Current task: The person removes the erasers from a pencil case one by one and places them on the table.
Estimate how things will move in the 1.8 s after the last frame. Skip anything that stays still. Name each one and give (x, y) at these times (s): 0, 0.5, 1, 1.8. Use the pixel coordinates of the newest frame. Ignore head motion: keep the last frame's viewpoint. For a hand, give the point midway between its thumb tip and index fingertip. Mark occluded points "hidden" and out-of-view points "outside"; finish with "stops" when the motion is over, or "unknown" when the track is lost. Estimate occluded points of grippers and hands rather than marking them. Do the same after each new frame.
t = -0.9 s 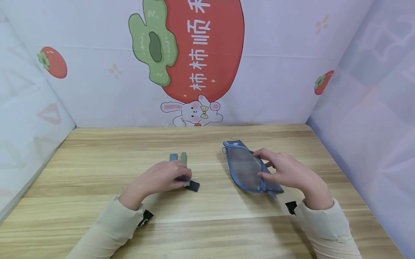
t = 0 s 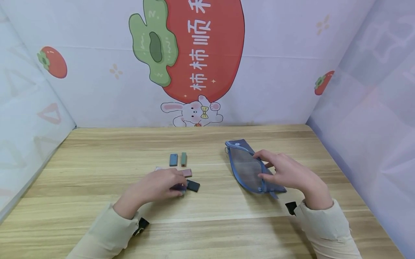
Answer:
right hand: (257, 169) (255, 171) (250, 176) (246, 184)

